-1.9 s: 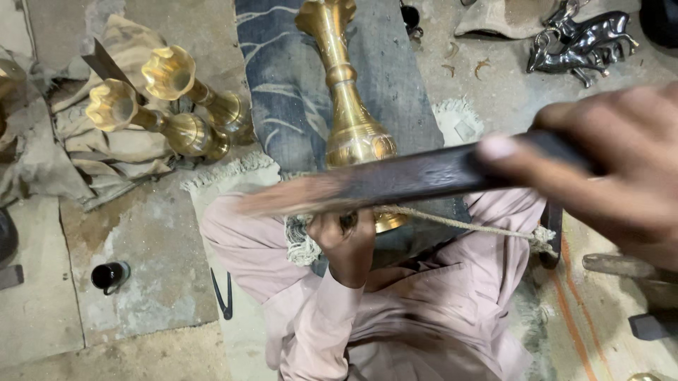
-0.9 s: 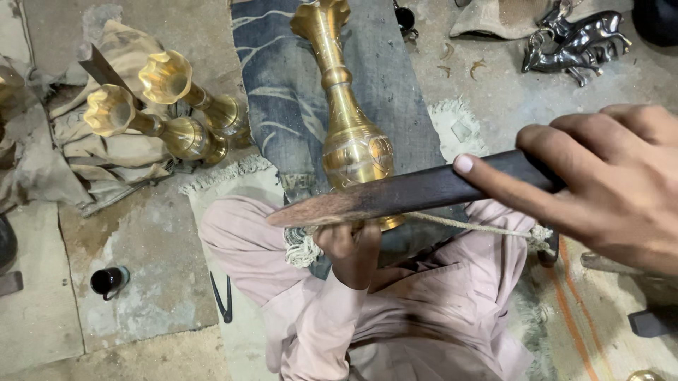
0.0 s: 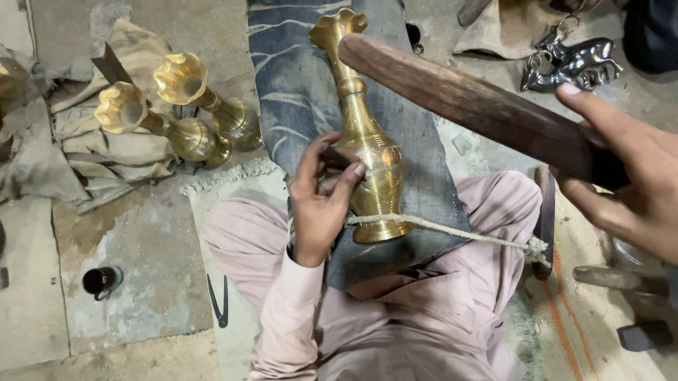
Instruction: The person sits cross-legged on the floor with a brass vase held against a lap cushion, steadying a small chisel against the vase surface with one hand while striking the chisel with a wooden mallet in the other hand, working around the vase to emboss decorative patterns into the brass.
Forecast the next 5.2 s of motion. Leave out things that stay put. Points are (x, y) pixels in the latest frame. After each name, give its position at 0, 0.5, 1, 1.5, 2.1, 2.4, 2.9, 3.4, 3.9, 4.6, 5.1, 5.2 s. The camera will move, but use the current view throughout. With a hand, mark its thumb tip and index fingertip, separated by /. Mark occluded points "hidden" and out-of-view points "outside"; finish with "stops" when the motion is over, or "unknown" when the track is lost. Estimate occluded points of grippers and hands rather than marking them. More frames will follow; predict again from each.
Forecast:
flat wooden mallet stick: (487, 108) (427, 60) (347, 84) (386, 117) (330, 109) (374, 130) (361, 130) (349, 112) (335, 116) (353, 131) (338, 127) (384, 139)
small metal chisel: (341, 158) (352, 152) (342, 163) (338, 166) (339, 173) (337, 174) (337, 175) (338, 174) (341, 178) (341, 183) (343, 188) (343, 189)
left hand: (358, 168)/(339, 134) (367, 165)/(355, 137) (360, 164)/(345, 146) (357, 164)/(345, 158) (357, 172)/(344, 168) (357, 174)/(345, 168) (357, 175)/(344, 170) (356, 174)/(346, 174) (361, 178)/(347, 171) (358, 183)/(341, 176) (360, 186)/(340, 176) (362, 183)/(345, 180)
right hand: (568, 177)/(573, 91) (560, 118)/(527, 51) (486, 115)/(424, 48) (480, 92)/(397, 79) (472, 100)/(396, 63) (469, 100)/(393, 74) (462, 94)/(379, 74) (487, 80)/(399, 52) (465, 90)/(388, 63) (466, 92)/(451, 64) (465, 102)/(438, 63) (485, 90)/(452, 62)

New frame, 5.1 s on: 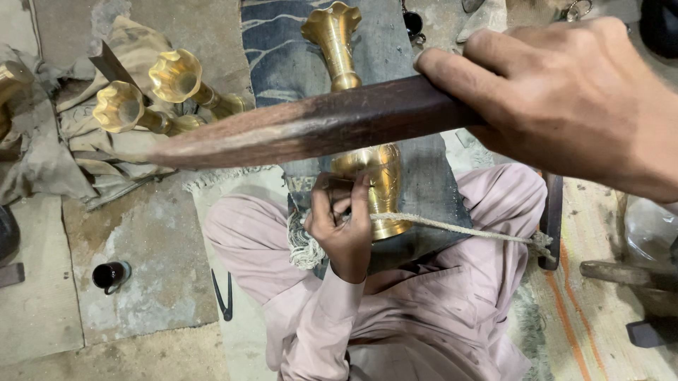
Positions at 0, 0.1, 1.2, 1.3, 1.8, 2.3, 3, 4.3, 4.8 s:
flat wooden mallet stick: (334, 123) (381, 135) (400, 142) (391, 135) (411, 136) (438, 124) (427, 137) (434, 154) (565, 130)
small metal chisel: (343, 183) (343, 185) (344, 189) (345, 187) (350, 175) (356, 162) (359, 181) hidden (279, 168)
left hand: (360, 181)/(340, 171) (362, 178)/(345, 175) (363, 179)/(347, 189) (362, 180)/(338, 170) (364, 177)/(351, 177) (378, 174)/(367, 166) (374, 179)/(363, 170) (378, 193)/(381, 188) (302, 177)/(290, 157)
right hand: (464, 95)/(435, 54) (485, 81)/(449, 53) (505, 93)/(457, 66) (498, 89)/(457, 57) (506, 91)/(465, 65) (527, 130)/(514, 78) (520, 128)/(501, 86) (520, 115)/(493, 92) (517, 204)/(531, 183)

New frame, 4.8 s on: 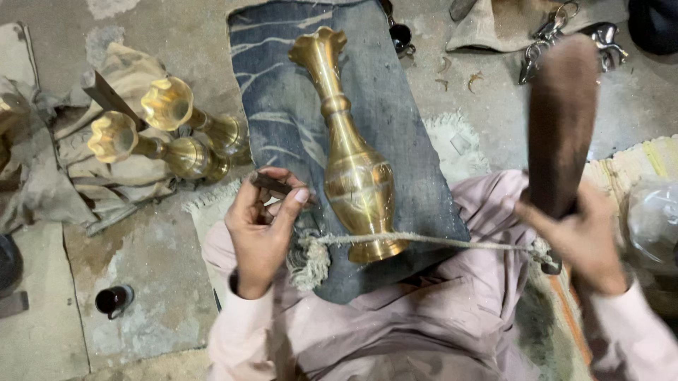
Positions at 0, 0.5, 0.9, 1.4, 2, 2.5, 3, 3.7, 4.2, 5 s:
flat wooden mallet stick: (559, 132) (535, 232) (545, 245) (496, 243) (518, 253) (467, 249) (483, 255) (463, 246) (469, 243) (464, 191)
small metal chisel: (275, 186) (342, 144) (427, 187) (424, 209) (424, 218) (423, 219) (419, 218) (412, 214) (411, 211) (406, 187)
left hand: (299, 193)/(286, 175) (357, 174)/(362, 142) (411, 210)/(450, 185) (397, 226)/(448, 213) (391, 228)/(439, 228) (390, 230)/(441, 229) (387, 228)/(440, 230) (384, 224)/(413, 225) (385, 219)/(426, 218) (391, 210)/(420, 187)
right hand: (517, 209)/(530, 187) (501, 286)/(510, 263) (484, 296)/(503, 274) (463, 295)/(501, 261) (452, 289)/(497, 267) (449, 286)/(498, 264) (457, 283)/(503, 265) (466, 278)/(512, 258) (470, 268)/(515, 246) (495, 227)/(518, 188)

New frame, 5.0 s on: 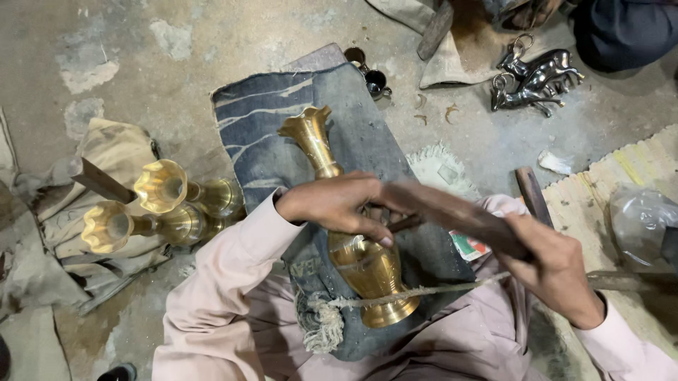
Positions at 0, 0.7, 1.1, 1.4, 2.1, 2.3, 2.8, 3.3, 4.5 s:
flat wooden mallet stick: (458, 217) (460, 169) (431, 168) (429, 112) (433, 154) (428, 161) (430, 169) (528, 145) (520, 207)
small metal chisel: (403, 224) (378, 206) (368, 197) (366, 197) (363, 200) (361, 199) (355, 195) (400, 198) (422, 220)
left hand: (392, 250)/(417, 222) (383, 226)/(390, 186) (375, 222)/(373, 189) (374, 221)/(371, 183) (371, 222)/(365, 185) (368, 222)/(361, 188) (364, 219)/(357, 183) (398, 229)/(413, 187) (408, 244)/(442, 206)
right hand: (493, 249)/(509, 210) (498, 218)/(495, 152) (492, 199)/(467, 136) (489, 194)/(458, 125) (491, 193)/(457, 126) (497, 192)/(465, 124) (502, 201)/(466, 136) (497, 241)/(506, 229) (484, 262)/(506, 231)

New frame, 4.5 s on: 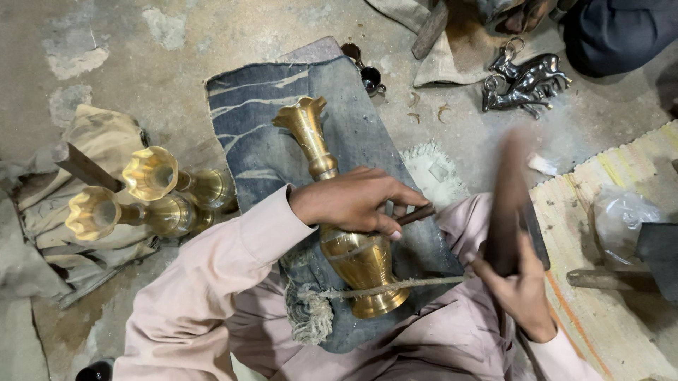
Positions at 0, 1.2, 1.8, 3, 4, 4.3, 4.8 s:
flat wooden mallet stick: (509, 206) (478, 241) (551, 227) (516, 224) (422, 103) (381, 154) (354, 153)
small metal chisel: (413, 216) (411, 230) (408, 238) (400, 222) (364, 194) (352, 191) (338, 206)
left hand: (399, 240)/(433, 203) (393, 250)/(426, 222) (391, 255)/(429, 233) (386, 243)/(419, 217) (373, 212)/(361, 178) (366, 206)/(350, 179) (359, 213)/(334, 188)
right hand: (473, 260)/(494, 230) (477, 265)/(514, 230) (480, 262)/(507, 238) (513, 255)/(572, 221) (463, 184)/(445, 115) (441, 158)/(396, 110) (421, 151)/(365, 107)

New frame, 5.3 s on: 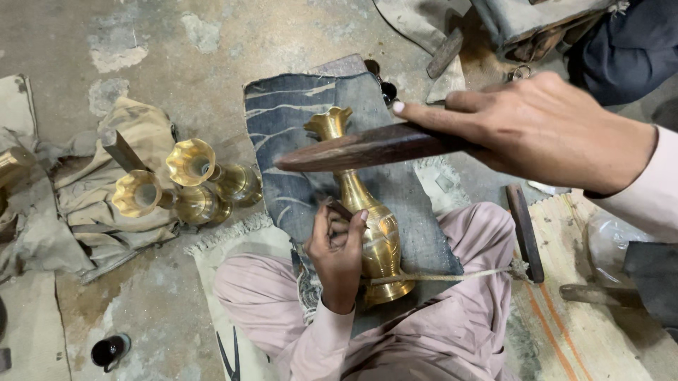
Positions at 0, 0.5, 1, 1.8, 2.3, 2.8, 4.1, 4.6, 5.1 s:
flat wooden mallet stick: (376, 147) (382, 154) (423, 164) (466, 224) (458, 233) (504, 222) (468, 228) (466, 205) (438, 187)
small metal chisel: (342, 211) (344, 207) (369, 196) (404, 209) (408, 218) (407, 221) (388, 203) (380, 205) (373, 204)
left hand: (360, 215)/(338, 195) (362, 213)/(339, 189) (375, 217)/(367, 185) (397, 234)/(417, 195) (397, 242)/(425, 214) (390, 242)/(422, 217) (387, 220)/(404, 188) (380, 224)/(394, 190) (377, 220)/(373, 196)
right hand: (462, 144)/(414, 101) (444, 153)/(386, 120) (458, 196)/(442, 139) (461, 267)/(487, 227) (461, 263)/(506, 226) (458, 269)/(493, 242) (475, 266)/(500, 226) (503, 238)/(509, 195) (490, 208)/(479, 156)

